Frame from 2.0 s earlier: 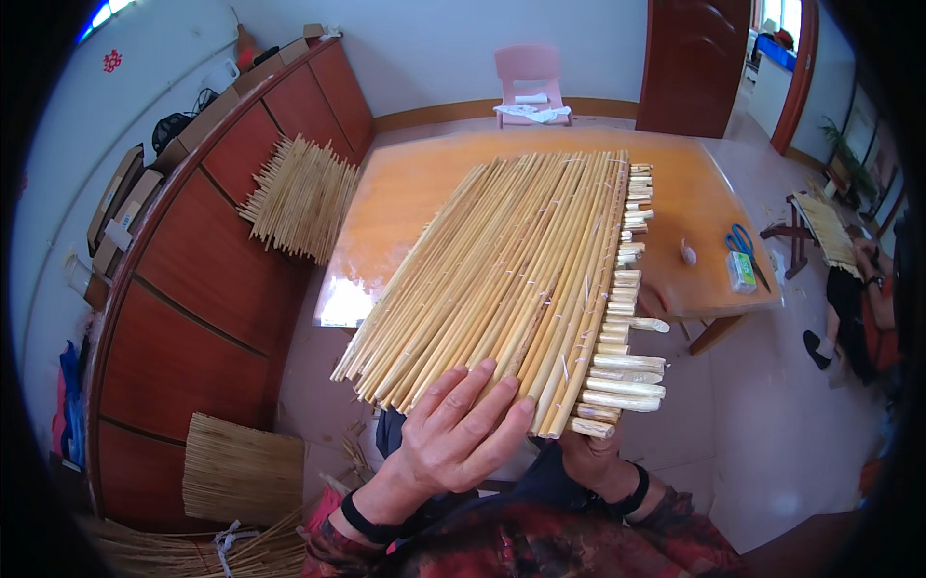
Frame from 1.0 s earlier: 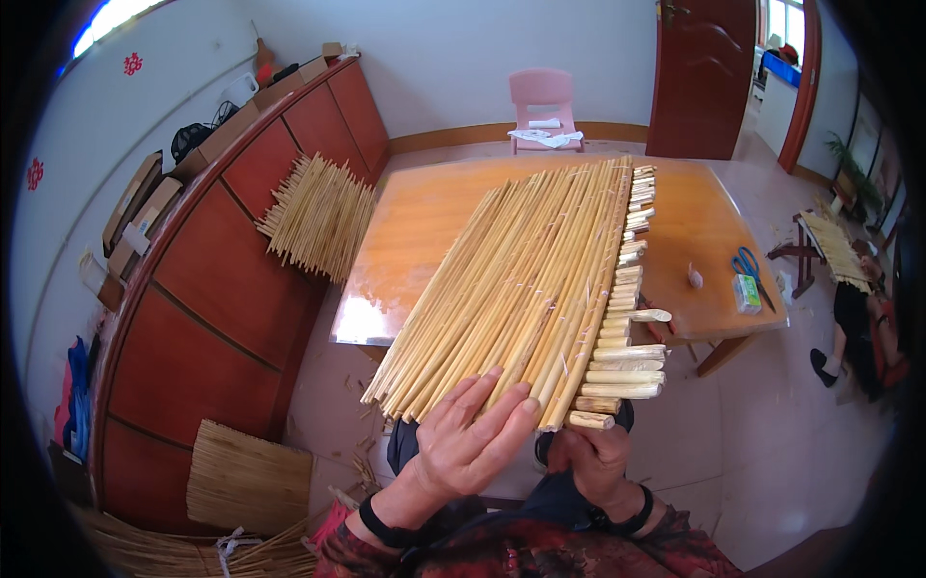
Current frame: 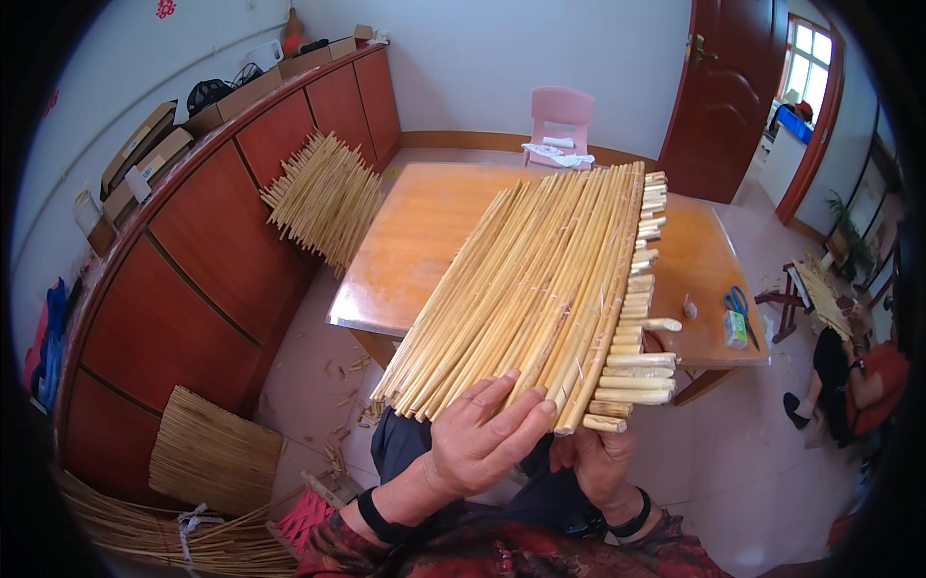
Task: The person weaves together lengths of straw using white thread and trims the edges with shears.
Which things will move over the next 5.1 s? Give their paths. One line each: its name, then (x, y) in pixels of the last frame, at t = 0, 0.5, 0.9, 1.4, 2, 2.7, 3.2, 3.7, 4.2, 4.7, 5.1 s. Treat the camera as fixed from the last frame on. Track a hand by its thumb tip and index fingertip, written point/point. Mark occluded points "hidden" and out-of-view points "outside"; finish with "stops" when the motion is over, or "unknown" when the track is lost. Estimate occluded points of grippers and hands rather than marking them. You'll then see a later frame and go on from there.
woven straw mat: (538, 293) (538, 313) (542, 315) (543, 317) (546, 312) (555, 299) (548, 264) (548, 297) (542, 291) (549, 247) (513, 211)
needle with white thread: hidden hidden hidden hidden hidden hidden (518, 354) (580, 380) (595, 385) (607, 345) (523, 279)
left hand: (522, 421)/(537, 406) (533, 433)/(543, 420) (548, 439)/(556, 426) (550, 433)/(556, 418) (552, 430)/(557, 411) (533, 397)/(540, 382) (518, 363)/(519, 341) (550, 391)/(562, 370) (572, 386)/(586, 359) (530, 311)/(532, 280) (420, 275)/(398, 238)
right hand: (570, 427)/(560, 444) (563, 440)/(559, 422) (565, 451)/(572, 414) (560, 453)/(568, 409) (566, 438)/(562, 412) (551, 411)/(552, 395) (590, 398)/(581, 392) (592, 449)/(611, 423) (611, 397)/(615, 387) (648, 366)/(644, 350) (553, 278)/(554, 246)

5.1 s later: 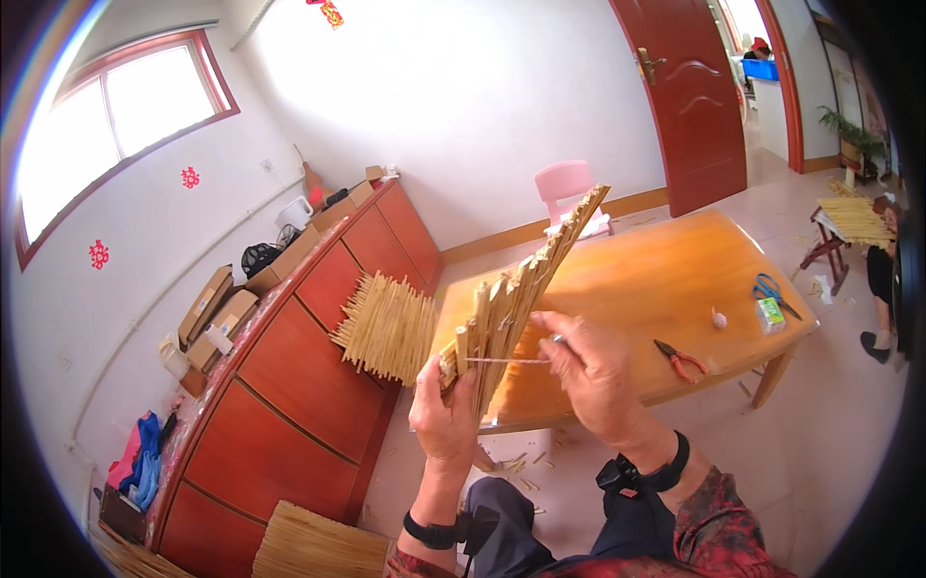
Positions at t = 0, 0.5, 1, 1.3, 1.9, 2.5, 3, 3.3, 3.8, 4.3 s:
woven straw mat: (514, 311) (489, 310) (474, 316) (471, 320) (475, 325) (480, 325) (496, 332) (538, 363) (564, 396) (571, 395)
needle with white thread: (518, 361) (445, 381) (431, 400) (430, 397) (439, 399) (448, 396) (465, 401) hidden hidden hidden
left hand: (460, 376)/(437, 355) (423, 382)/(401, 363) (412, 391)/(388, 373) (415, 395)/(393, 379) (428, 397)/(403, 380) (433, 398)/(408, 381) (456, 412)/(432, 394) (529, 455)/(516, 440) (580, 504)/(572, 491) (579, 510)/(575, 496)
right hand: (541, 353)/(533, 332) (484, 407)/(460, 373) (467, 426)/(443, 391) (472, 418)/(446, 385) (481, 414)/(456, 386) (490, 417)/(463, 386) (513, 427)/(484, 396) (598, 472)/(582, 457) (626, 512)/(619, 481) (654, 518)/(643, 486)

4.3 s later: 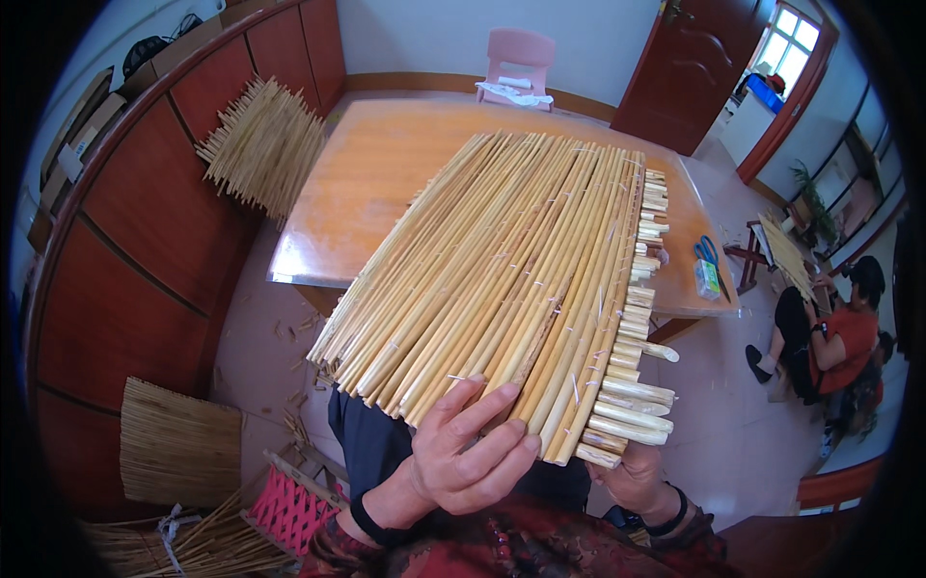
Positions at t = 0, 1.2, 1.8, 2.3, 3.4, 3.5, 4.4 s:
woven straw mat: (514, 282) (510, 287) (507, 282) (504, 272) (463, 263) stops
red-handled pliers: hidden hidden hidden hidden (639, 271) (619, 270) (631, 293)
left hand: (522, 453)/(530, 440) (519, 457)/(529, 446) (525, 446)/(531, 434) (527, 431)/(542, 418) (431, 409)/(439, 392) (419, 419)/(427, 400) (383, 367)/(392, 367)
right hand: (584, 461)/(577, 421) (594, 430)/(580, 392) (575, 437)/(567, 416) (582, 402)/(559, 409) (616, 301)/(619, 290) (612, 296)/(615, 285) (634, 302)/(632, 303)

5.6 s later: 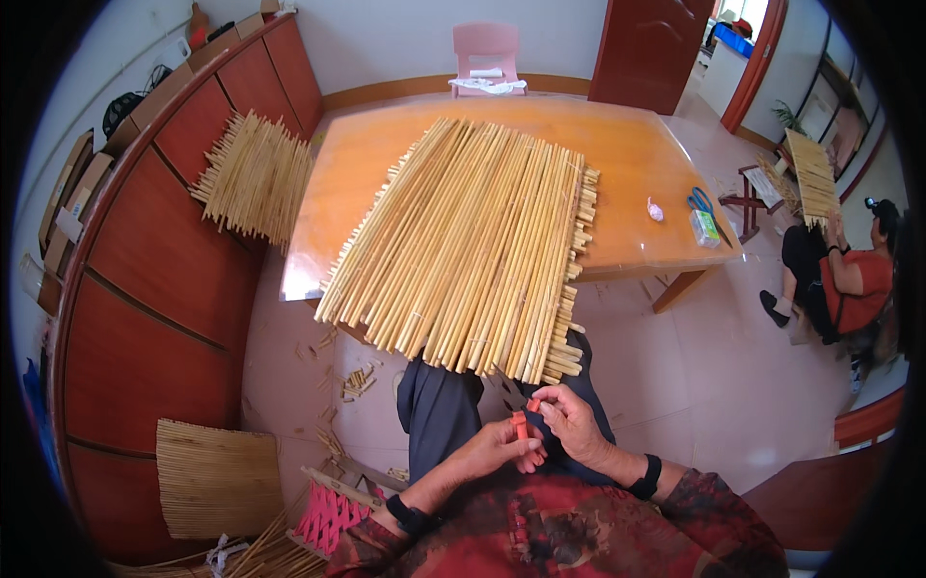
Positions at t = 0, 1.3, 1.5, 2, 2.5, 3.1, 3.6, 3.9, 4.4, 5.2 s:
red-handled pliers: (522, 409) (563, 399) (563, 395) (570, 386) (568, 383) (569, 383) (578, 368) (580, 338) (568, 341) (632, 240)
needle with white thread: hidden (531, 372) (531, 372) (530, 369) (529, 367) (531, 365) (537, 353) (537, 321) (519, 328) hidden
left hand: (536, 440)/(540, 438) (563, 446)/(584, 435) (553, 438)/(570, 429) (518, 389)/(533, 386) (519, 377)/(522, 361) (527, 374)/(522, 353) (526, 370)/(518, 351) (524, 370)/(528, 355) (524, 358)/(522, 345) (511, 349)/(523, 360)
right hand: (541, 407)/(537, 399) (563, 432)/(581, 378) (568, 430)/(583, 379) (587, 408)/(589, 362) (582, 398)/(587, 378) (580, 397)/(585, 380) (590, 385)/(594, 365) (591, 360)/(595, 338) (578, 363)/(580, 342) (623, 258)/(634, 246)

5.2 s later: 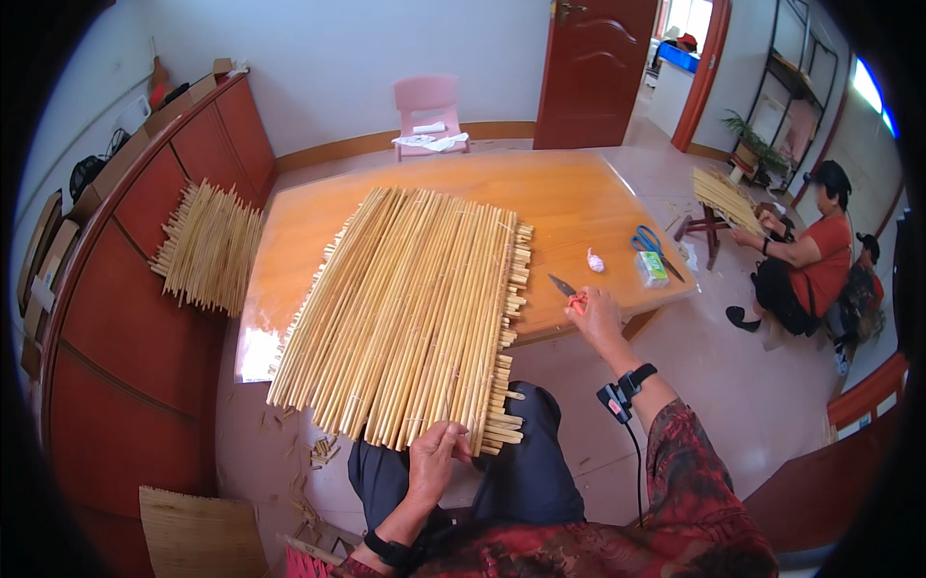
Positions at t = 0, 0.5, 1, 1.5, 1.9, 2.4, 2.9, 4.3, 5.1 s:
woven straw mat: (408, 311) (405, 319) (393, 331) (390, 337) (394, 336) (396, 336) (393, 336) (394, 335) (388, 340)
needle with white thread: hidden hidden (476, 422) (485, 435) (481, 436) (485, 435) (482, 436) (488, 438) hidden
left hand: (451, 425)/(466, 433) (463, 430)/(476, 432) (466, 450)/(463, 432) (449, 462)/(463, 459) (470, 448)/(483, 442) (474, 447)/(481, 434) (474, 446)/(480, 433) (478, 446)/(484, 430) (440, 431)/(441, 415)
right hand: (566, 315)/(577, 301) (551, 312)/(554, 296) (486, 413)/(485, 413) (511, 432)/(499, 427) (502, 434)/(494, 429) (499, 437)/(491, 433) (503, 437)/(489, 434) (514, 437)/(497, 437) (495, 435)/(497, 431)

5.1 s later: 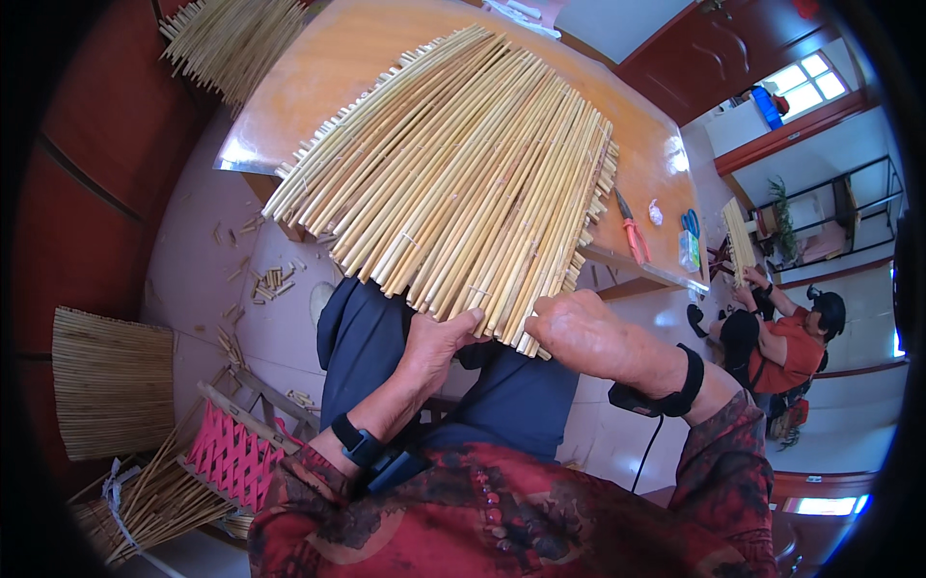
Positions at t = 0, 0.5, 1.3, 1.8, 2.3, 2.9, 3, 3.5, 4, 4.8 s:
woven straw mat: (463, 181) (463, 178) (462, 179) (463, 177) (458, 177) (463, 166) (465, 165) (469, 169) (472, 168) (502, 164)
right hand: (546, 339)/(548, 335) (544, 341)/(543, 335) (558, 339)/(557, 333) (550, 343)/(551, 336) (534, 347)/(535, 341) (528, 334)/(528, 323) (526, 335)/(527, 323) (524, 340)/(528, 332) (509, 334)/(520, 309) (585, 318)/(578, 316)

